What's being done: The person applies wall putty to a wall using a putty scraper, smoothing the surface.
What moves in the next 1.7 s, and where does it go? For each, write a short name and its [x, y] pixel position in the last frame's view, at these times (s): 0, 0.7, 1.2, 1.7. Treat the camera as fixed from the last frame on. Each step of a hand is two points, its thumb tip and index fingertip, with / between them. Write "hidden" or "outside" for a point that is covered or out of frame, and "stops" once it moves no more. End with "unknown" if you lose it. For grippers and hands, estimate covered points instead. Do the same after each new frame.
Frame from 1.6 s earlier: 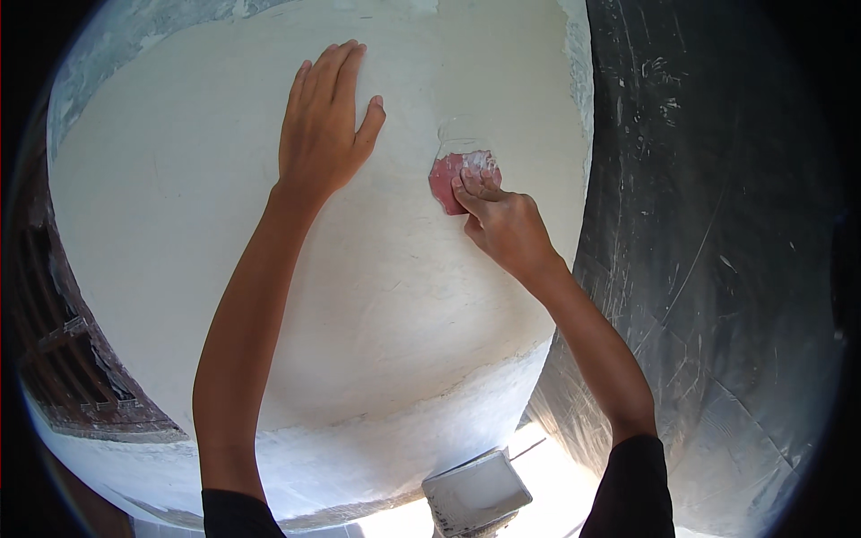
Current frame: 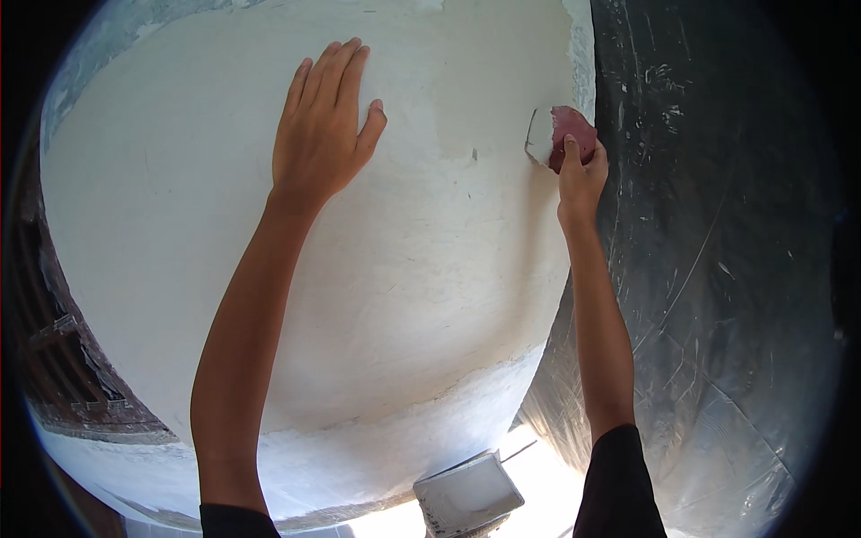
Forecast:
red putty scraper: [561, 139] [560, 136] [559, 150] [492, 155]
right hand: [568, 135]/[576, 132] [573, 142]/[578, 135] [569, 153]/[578, 143] [508, 158]/[514, 140]

